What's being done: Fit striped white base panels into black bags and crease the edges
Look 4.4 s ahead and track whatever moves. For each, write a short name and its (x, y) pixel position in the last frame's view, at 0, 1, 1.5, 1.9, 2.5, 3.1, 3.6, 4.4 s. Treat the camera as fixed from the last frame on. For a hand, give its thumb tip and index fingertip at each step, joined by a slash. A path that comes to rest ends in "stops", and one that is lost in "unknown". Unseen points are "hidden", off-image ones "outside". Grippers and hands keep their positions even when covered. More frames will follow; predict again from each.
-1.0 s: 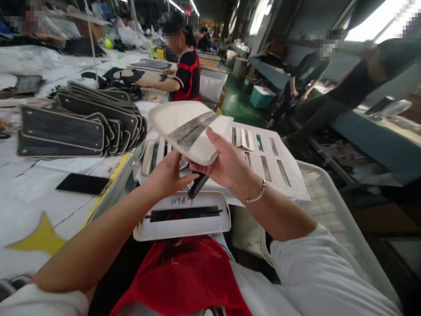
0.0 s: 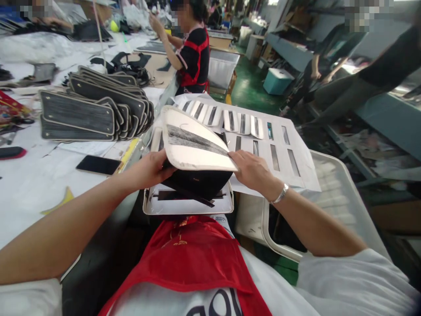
striped white base panel with black lining: (195, 146) (193, 192) (189, 192) (190, 187) (190, 185) (194, 186) stops
black bag with cream piping: (188, 204) (188, 204) (196, 216) (198, 216) (198, 217) (199, 220) stops
left hand: (174, 169)/(180, 159) (130, 174)/(132, 169) (154, 199)/(151, 186) (153, 199)/(152, 189) (146, 190)/(145, 200) (148, 191)/(146, 201) (149, 190)/(147, 200) (151, 190)/(144, 201)
right hand: (234, 166)/(229, 156) (216, 195)/(197, 188) (203, 203)/(189, 192) (166, 204)/(157, 193) stops

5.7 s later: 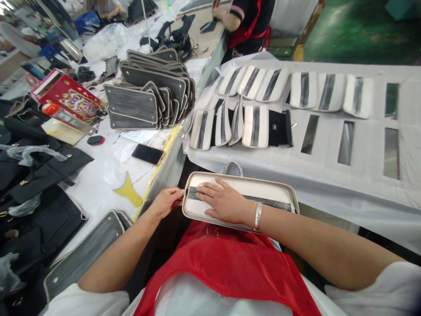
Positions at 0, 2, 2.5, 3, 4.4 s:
striped white base panel with black lining: (241, 197) (226, 200) stops
black bag with cream piping: (237, 227) (243, 230) (249, 232) (252, 233) (253, 235)
left hand: (185, 191)/(183, 196) (265, 224)/(273, 203) (277, 235)/(286, 209) (273, 232)/(282, 208) (272, 233)/(283, 209)

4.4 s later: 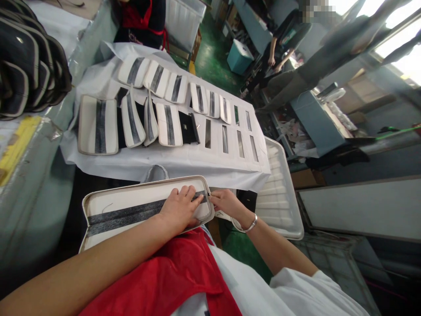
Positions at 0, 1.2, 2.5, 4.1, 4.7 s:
striped white base panel with black lining: (149, 211) (149, 209) (157, 209) stops
black bag with cream piping: (184, 230) (181, 232) (161, 240) stops

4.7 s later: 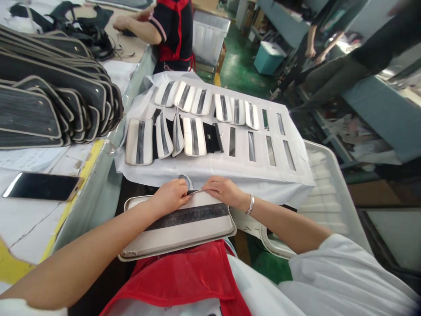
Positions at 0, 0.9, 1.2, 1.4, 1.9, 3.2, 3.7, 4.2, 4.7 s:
striped white base panel with black lining: (181, 218) (185, 219) (191, 221) (189, 220) (175, 219) (166, 222) (171, 221) (176, 223) (177, 220)
left hand: (190, 198)/(183, 201) (195, 199)/(198, 198) (198, 202)/(204, 195) (203, 202)/(207, 197) (139, 201)/(150, 194) (144, 209)/(151, 204) (142, 231)/(154, 217) (163, 264)/(166, 254) (167, 248)/(163, 255)
right hand: (207, 191)/(202, 191) (211, 195)/(208, 197) (217, 196)/(211, 195) (220, 198)/(215, 195) (159, 199)/(161, 197) (161, 206)/(158, 203) (191, 217)/(185, 212) (190, 250)/(191, 249) (189, 241)/(193, 244)

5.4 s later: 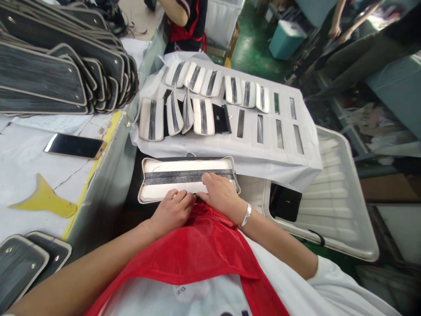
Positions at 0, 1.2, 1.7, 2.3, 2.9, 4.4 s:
black bag with cream piping: (195, 196) (206, 196) (185, 199) (181, 200) (207, 196) (202, 197)
left hand: (191, 204)/(194, 199) (200, 204)/(206, 196) (209, 202)/(213, 194) (216, 201)/(220, 194) (142, 209)/(144, 203) (152, 193)/(148, 197)
right hand: (201, 195)/(206, 185) (220, 191)/(221, 196) (224, 195)/(226, 190) (230, 189)/(228, 194) (170, 204)/(169, 200) (167, 209)/(163, 197)

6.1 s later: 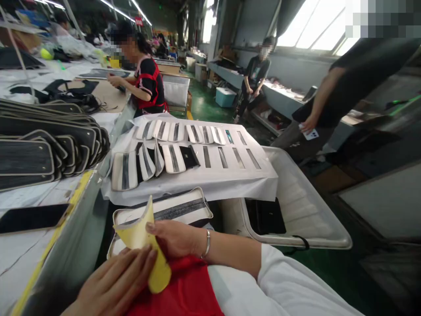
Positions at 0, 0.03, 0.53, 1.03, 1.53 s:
black bag with cream piping: (194, 223) (194, 223) (173, 235) stops
yellow plastic scraper: (145, 243) (150, 234) (210, 201) stops
left hand: (133, 282)/(151, 267) (143, 271)/(161, 259) (197, 177)/(197, 183) stops
right hand: (144, 230)/(134, 243) (153, 224)/(145, 233) (209, 207)/(210, 190) unknown

